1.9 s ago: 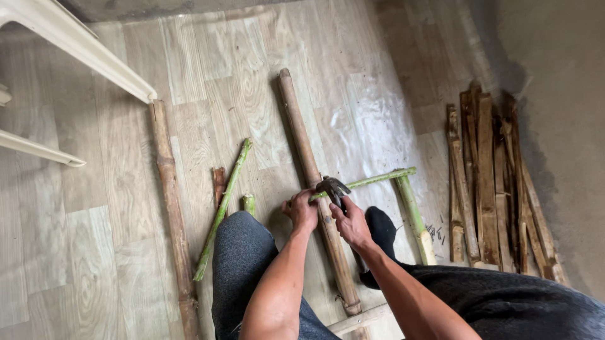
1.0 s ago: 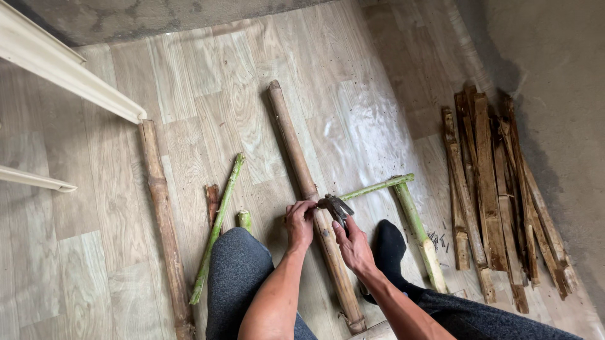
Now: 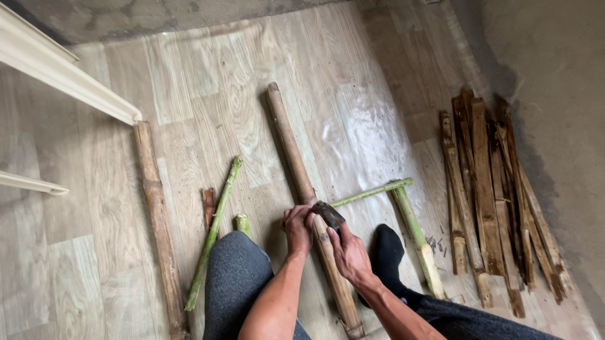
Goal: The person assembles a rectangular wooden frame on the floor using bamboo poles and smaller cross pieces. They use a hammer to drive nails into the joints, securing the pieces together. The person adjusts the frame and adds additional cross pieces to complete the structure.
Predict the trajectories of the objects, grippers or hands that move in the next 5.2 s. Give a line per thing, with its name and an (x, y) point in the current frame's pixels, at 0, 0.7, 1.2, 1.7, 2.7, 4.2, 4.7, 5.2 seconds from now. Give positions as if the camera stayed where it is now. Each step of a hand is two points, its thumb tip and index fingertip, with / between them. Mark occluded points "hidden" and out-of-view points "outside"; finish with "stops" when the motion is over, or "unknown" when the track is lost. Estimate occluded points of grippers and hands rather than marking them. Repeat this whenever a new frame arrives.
claw hammer: (338, 229) (345, 222) (341, 227) (341, 230) (339, 230) (339, 229) (338, 230) (352, 231)
right hand: (332, 232)/(337, 221) (338, 227)/(340, 216) (335, 228)/(340, 217) (337, 221)/(341, 227) (331, 223)/(336, 223) (329, 230)/(338, 223) (329, 228)/(336, 224) (342, 227)/(349, 233)

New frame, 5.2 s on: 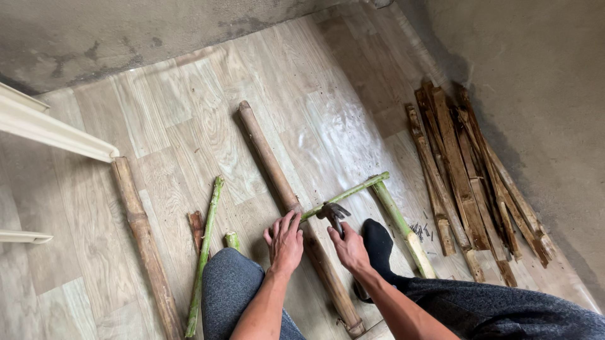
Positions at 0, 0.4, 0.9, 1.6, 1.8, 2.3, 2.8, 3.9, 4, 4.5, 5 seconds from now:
claw hammer: (339, 229) (332, 225) (318, 238) (342, 219) (335, 222) (335, 244) (345, 254) (402, 274) (406, 276) (448, 266) (446, 258)
left hand: (301, 231)/(298, 213) (280, 229)/(275, 221) (261, 231)/(259, 232) (344, 222)/(344, 218) (337, 219)/(337, 221) (339, 221)/(341, 223) (359, 245)/(350, 234) (410, 258)/(399, 252) (414, 260)/(405, 256) (458, 248)/(448, 239) (450, 236)/(441, 237)
right hand: (329, 227)/(337, 232) (323, 229)/(329, 230) (311, 243)/(316, 233) (347, 229)/(350, 219) (351, 221)/(349, 219) (371, 223)/(370, 223) (405, 246)/(402, 247) (421, 232)/(422, 232) (419, 228)/(419, 229) (427, 230)/(423, 232) (453, 238)/(438, 240)

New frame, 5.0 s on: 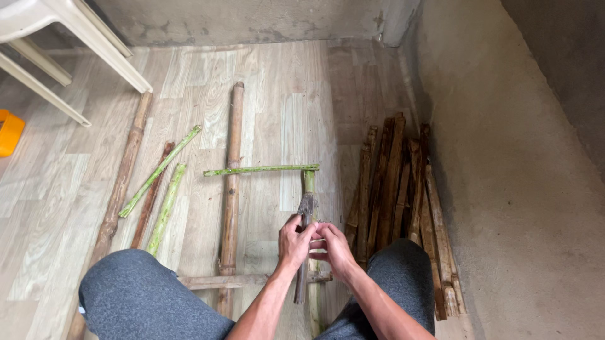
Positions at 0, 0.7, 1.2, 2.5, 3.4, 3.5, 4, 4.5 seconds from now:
claw hammer: (304, 241) (349, 231) (344, 219) (324, 162) stops
small metal nail: (315, 220) (310, 213) (304, 182) (317, 160) stops
left hand: (316, 221)/(313, 224) (307, 211)/(309, 206) (307, 184)/(306, 179) (315, 159)/(317, 158) stops
right hand: (323, 229)/(313, 228) (340, 221)/(339, 232) (336, 207)/(336, 216) (315, 155)/(325, 157) stops

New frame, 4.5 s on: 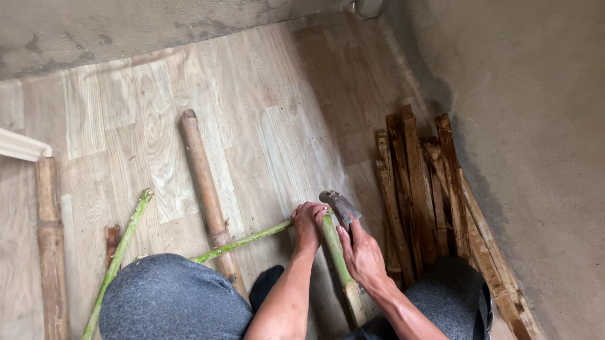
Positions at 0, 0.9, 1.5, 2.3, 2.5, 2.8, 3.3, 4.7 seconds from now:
left hand: (322, 210)/(325, 210) (321, 211)/(323, 208) (320, 212)/(323, 212) (321, 217)/(324, 209) (318, 221)/(323, 207) (318, 217)/(318, 198) stops
right hand: (340, 227)/(346, 214) (342, 226)/(349, 218) (342, 228)/(347, 213) (345, 235)/(352, 221) (341, 237)/(349, 223) (346, 238)/(351, 222) (342, 235)/(347, 227) (337, 232)/(345, 227)

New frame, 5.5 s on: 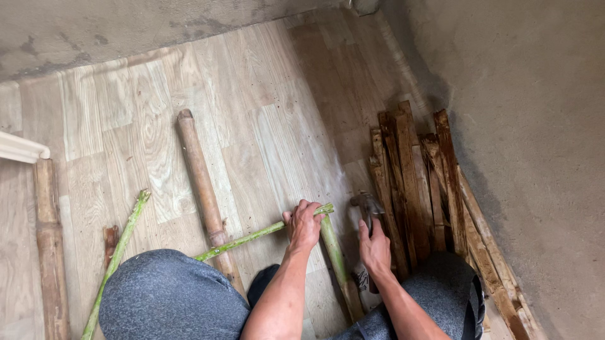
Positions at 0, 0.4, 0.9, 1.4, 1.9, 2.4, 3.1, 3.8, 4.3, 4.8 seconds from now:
claw hammer: (369, 229) (354, 225) (353, 211) (336, 221) stops
bamboo frame with cross pieces: (283, 280) (283, 280) (283, 280) (283, 280) (283, 280) (283, 280) (283, 280) (283, 280) (255, 293) (255, 292)
left hand: (323, 217)/(319, 206) (322, 215)/(320, 204) (331, 196)/(326, 182) (339, 242)/(335, 227) (344, 294)/(337, 279) (352, 303)/(342, 285) outside/(252, 339) outside outside outside
right hand: (361, 223)/(369, 217) (350, 230)/(360, 213) (362, 209)/(370, 199) (404, 243)/(413, 227) (419, 255)/(422, 245) (418, 250)/(415, 242) (364, 274)/(362, 262) (366, 290)/(380, 301) (363, 269)/(371, 264) (318, 314)/(338, 295)

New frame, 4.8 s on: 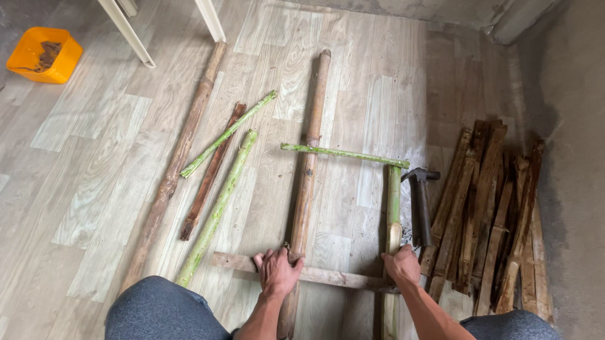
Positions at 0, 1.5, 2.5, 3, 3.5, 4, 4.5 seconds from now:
long brown bamboo pole: (174, 172) (174, 172) (271, 166) (360, 217) (321, 196) (303, 199) (285, 189)
bamboo frame with cross pieces: (347, 211) (312, 208) stops
left hand: (302, 260)/(286, 257) (168, 264)/(144, 253) (187, 237)/(175, 217) (235, 209)/(222, 185) (320, 250)/(314, 237) (335, 273)/(328, 252) (290, 233)/(286, 221)
right hand: (384, 253)/(404, 252) (269, 257)/(271, 251) (286, 214)/(293, 181) (344, 217)/(345, 205) (294, 193)/(313, 185) (275, 171)/(294, 169) (303, 236)/(297, 243)

